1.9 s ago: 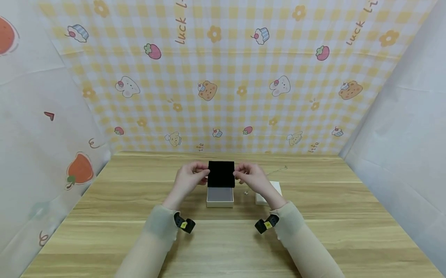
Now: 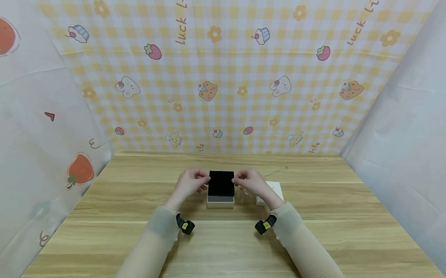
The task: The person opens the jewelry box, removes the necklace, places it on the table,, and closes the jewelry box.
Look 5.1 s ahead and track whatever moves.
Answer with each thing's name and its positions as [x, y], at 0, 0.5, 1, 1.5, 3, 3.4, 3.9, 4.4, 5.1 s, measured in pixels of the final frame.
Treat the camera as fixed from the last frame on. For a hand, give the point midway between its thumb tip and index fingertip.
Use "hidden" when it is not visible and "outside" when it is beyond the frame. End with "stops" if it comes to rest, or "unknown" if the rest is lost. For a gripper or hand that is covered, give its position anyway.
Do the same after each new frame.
left hand: [207, 180] [207, 182] [207, 183] [207, 184] [206, 187] stops
right hand: [231, 182] [230, 184] [230, 186] [231, 187] [230, 189] stops

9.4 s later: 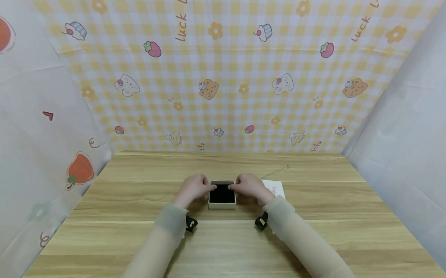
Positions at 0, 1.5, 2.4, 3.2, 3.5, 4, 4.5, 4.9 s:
white jewelry box lid: [272, 190] [271, 192] [271, 192] [266, 191] [260, 188] [247, 189] stops
left hand: [208, 190] [208, 193] [207, 195] [206, 200] [206, 201] [207, 198] [212, 194] [212, 194]
right hand: [231, 191] [266, 193] [266, 194] [261, 192] [255, 189] [242, 190] stops

